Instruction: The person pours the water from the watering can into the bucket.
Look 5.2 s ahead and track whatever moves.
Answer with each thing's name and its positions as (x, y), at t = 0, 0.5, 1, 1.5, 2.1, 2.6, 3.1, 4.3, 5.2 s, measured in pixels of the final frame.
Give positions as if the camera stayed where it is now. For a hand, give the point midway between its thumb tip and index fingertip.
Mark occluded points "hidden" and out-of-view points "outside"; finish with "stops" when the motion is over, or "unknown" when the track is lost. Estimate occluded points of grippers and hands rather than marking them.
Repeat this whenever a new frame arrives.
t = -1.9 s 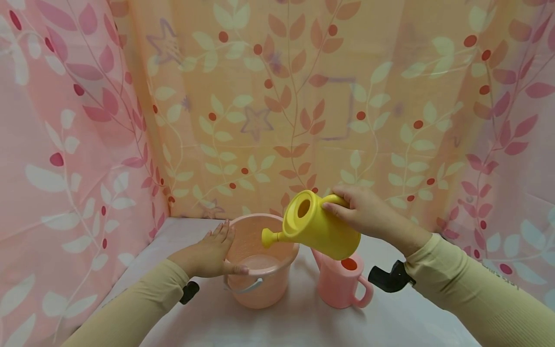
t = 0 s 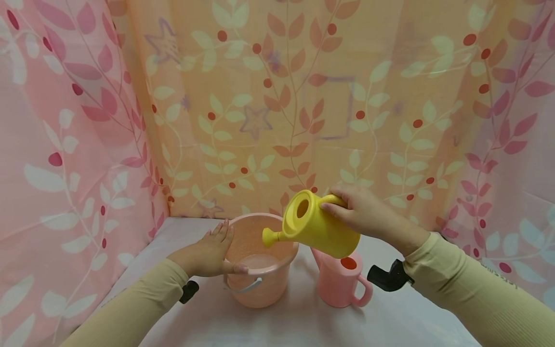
right hand: (325, 212) (325, 213) (326, 212) (326, 212) (324, 214) (325, 214) (323, 214) (317, 213) (309, 214)

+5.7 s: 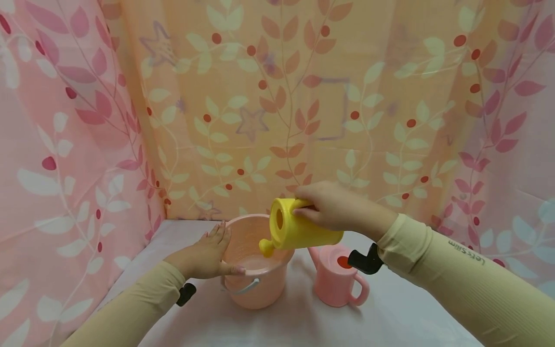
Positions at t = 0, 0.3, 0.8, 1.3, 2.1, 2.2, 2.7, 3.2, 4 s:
yellow watering can: (305, 224) (303, 225) (304, 226) (303, 224) (300, 223) (300, 223) (297, 222) stops

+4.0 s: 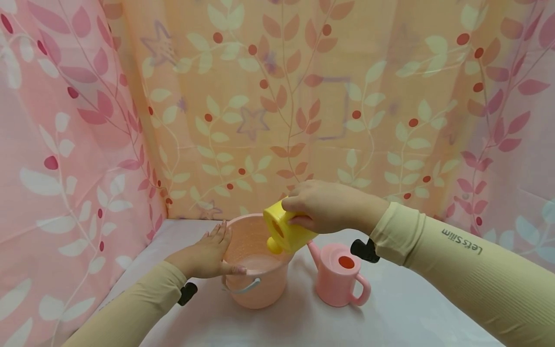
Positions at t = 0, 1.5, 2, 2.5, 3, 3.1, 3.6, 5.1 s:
yellow watering can: (294, 223) (300, 223) (312, 225) (323, 225) (329, 224) (331, 223) (346, 224) (400, 268)
right hand: (295, 223) (305, 221) (315, 218) (332, 214) (347, 209) (351, 208) (372, 211) (429, 274)

